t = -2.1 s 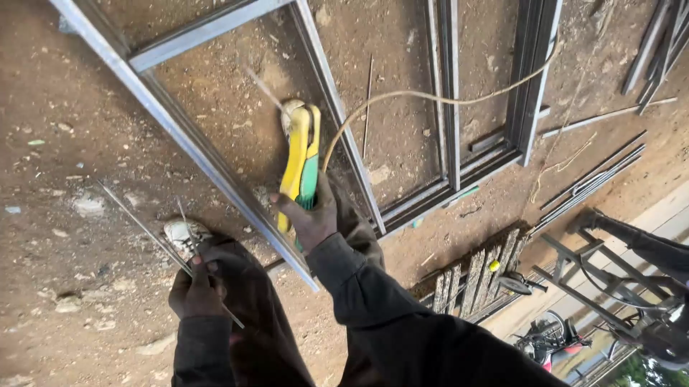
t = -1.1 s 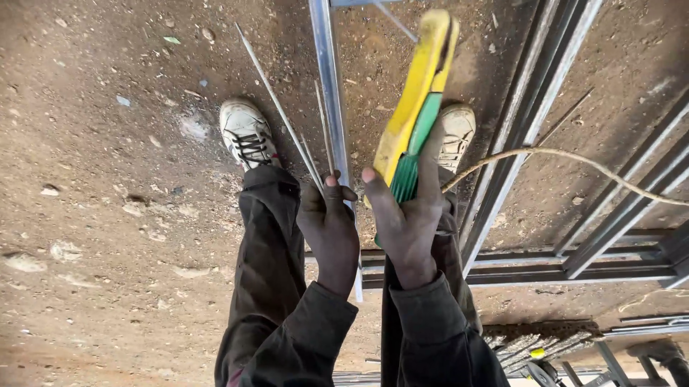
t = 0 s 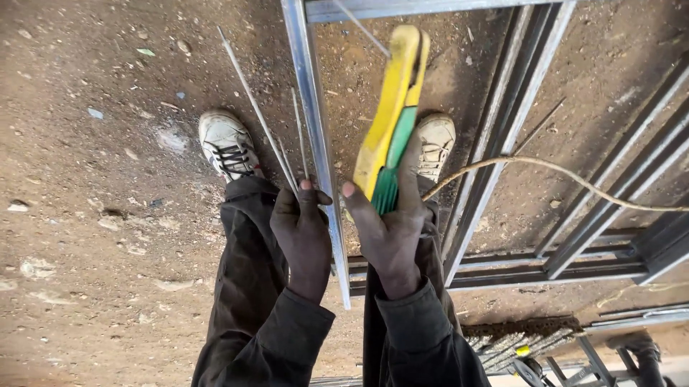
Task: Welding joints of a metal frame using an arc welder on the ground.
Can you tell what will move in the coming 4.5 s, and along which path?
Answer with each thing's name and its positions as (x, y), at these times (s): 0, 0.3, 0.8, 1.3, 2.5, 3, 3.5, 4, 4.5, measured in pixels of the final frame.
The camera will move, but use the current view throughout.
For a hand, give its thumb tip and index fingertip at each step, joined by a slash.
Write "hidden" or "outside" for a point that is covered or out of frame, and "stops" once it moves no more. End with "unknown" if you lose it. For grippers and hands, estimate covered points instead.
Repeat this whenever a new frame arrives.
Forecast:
yellow and green electrode holder: (391, 131) (397, 131) (400, 136) (395, 134) (405, 130) (397, 139) (405, 133) (391, 139) (394, 130)
right hand: (353, 185)/(418, 133) (363, 185)/(423, 131) (390, 165)/(415, 115) (382, 162)/(406, 113) (386, 167)/(420, 115) (384, 169)/(412, 122) (388, 166)/(424, 119) (380, 168)/(414, 122) (369, 166)/(416, 116)

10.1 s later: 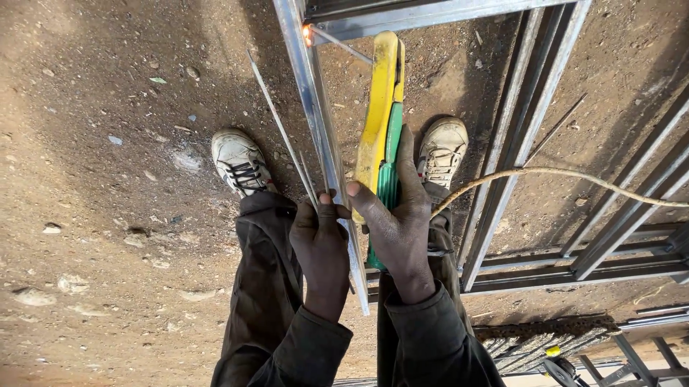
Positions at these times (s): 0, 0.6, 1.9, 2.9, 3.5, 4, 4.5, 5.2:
right hand: (348, 184)/(403, 129) (353, 184)/(412, 128) (346, 191)/(400, 133) (345, 189)/(398, 133) (341, 190)/(389, 135) (345, 182)/(399, 128) (340, 178)/(394, 121) (343, 176)/(398, 120)

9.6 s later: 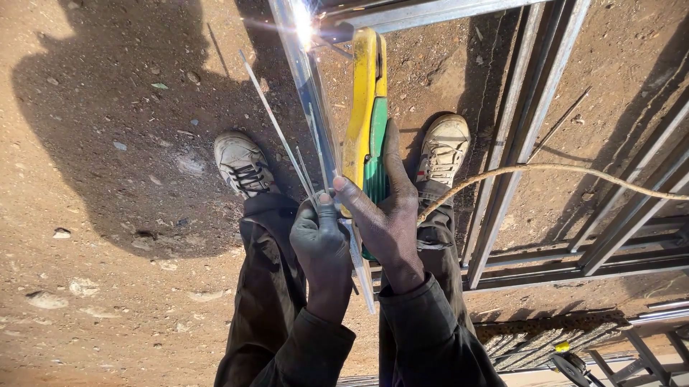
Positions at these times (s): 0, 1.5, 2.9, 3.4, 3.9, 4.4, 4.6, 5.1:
yellow and green electrode holder: (366, 137) (366, 138) (371, 147) (364, 147) (388, 137) (368, 143) (365, 144) (402, 134)
right hand: (330, 179)/(384, 121) (332, 177)/(383, 123) (338, 185)/(389, 127) (334, 186)/(383, 130) (352, 176)/(414, 123) (337, 183)/(385, 127) (334, 183)/(380, 130) (369, 171)/(427, 120)

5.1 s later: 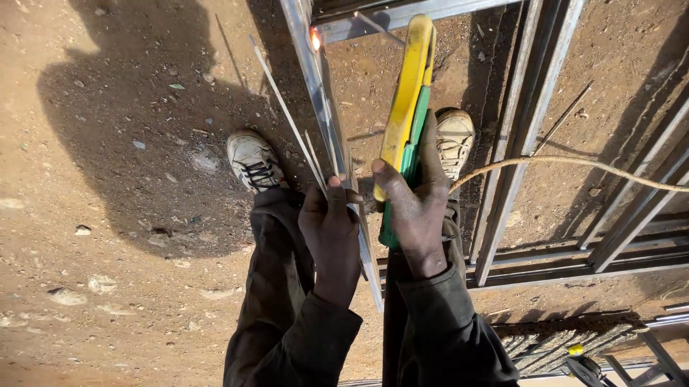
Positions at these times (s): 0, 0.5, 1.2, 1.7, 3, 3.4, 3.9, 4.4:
yellow and green electrode holder: (407, 124) (530, 182) (594, 107) (604, 99) (589, 92) (586, 89) (586, 91) (593, 88)
bunch of welding rods: (311, 161) (369, 70) (474, 7) outside stops
left hand: (331, 180)/(347, 179) (378, 106)/(373, 112) (477, 32)/(457, 43) (476, 15)/(458, 18) (472, 13)/(456, 20) (471, 11)/(462, 13) stops
right hand: (376, 159)/(431, 110) (567, 169)/(533, 146) (580, 102)/(591, 114) (628, 93)/(587, 104) (590, 85)/(588, 99) (585, 80)/(590, 96) (580, 82)/(592, 99) (588, 81)/(596, 96)

